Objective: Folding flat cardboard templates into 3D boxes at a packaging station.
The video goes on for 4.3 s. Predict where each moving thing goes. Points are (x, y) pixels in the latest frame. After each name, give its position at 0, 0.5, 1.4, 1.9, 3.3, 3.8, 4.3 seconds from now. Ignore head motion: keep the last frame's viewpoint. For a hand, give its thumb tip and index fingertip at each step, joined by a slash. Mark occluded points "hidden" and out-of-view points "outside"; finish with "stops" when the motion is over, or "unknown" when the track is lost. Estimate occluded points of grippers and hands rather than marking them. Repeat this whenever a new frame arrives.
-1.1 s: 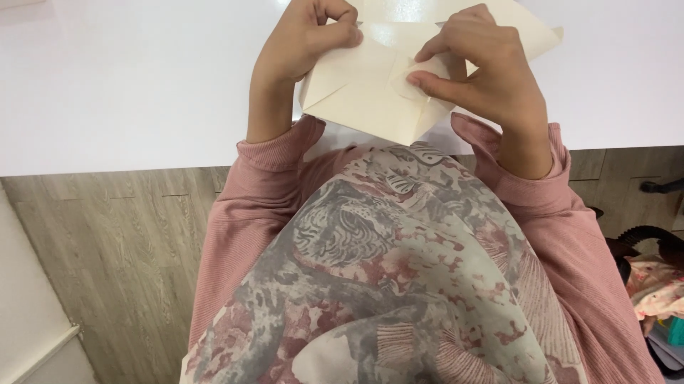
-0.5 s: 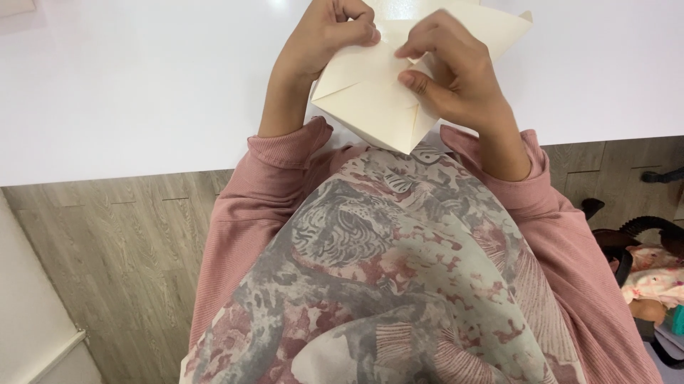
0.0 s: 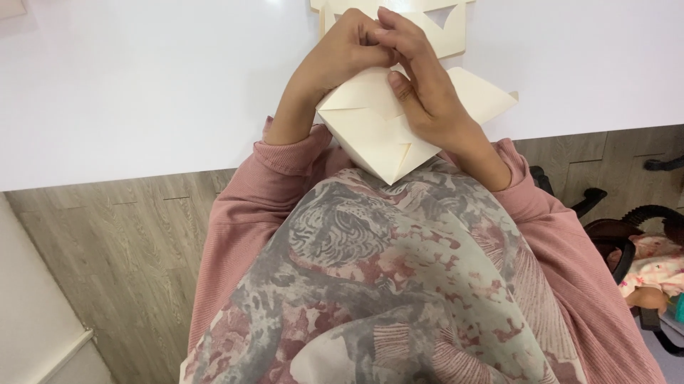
cream cardboard box with window lid: (398, 115) (397, 84) (407, 59) (404, 41) (427, 53) (425, 87) outside
left hand: (392, 57)/(365, 64) (378, 39)/(339, 45) (406, 30)/(364, 59) (378, 79)/(358, 94) outside/(369, 30) (404, 4)/(394, 10) outside
right hand: (392, 71)/(382, 33) (415, 83)/(420, 68) (417, 80)/(403, 55) (457, 72)/(451, 60) outside (412, 58)/(402, 13) (435, 29)/outside

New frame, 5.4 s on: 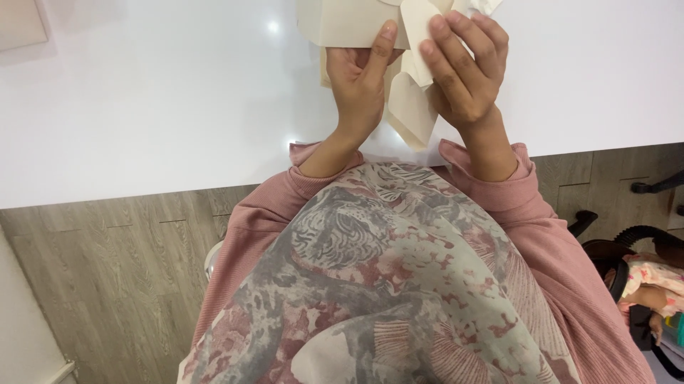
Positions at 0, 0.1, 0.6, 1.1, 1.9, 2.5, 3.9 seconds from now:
cream cardboard box with window lid: (398, 43) (399, 44) (403, 42) (398, 42) (417, 63) (394, 49) (400, 63)
left hand: (388, 29)/(368, 5) (393, 32)/(378, 7) (399, 28)/(384, 12) (374, 21)/(386, 4) (382, 52)/(394, 20) (367, 90)/(339, 47) (377, 105)/(377, 52)
right hand: (446, 63)/(427, 44) (447, 64)/(427, 43) (438, 56)/(419, 37) (404, 72)/(416, 49) unknown

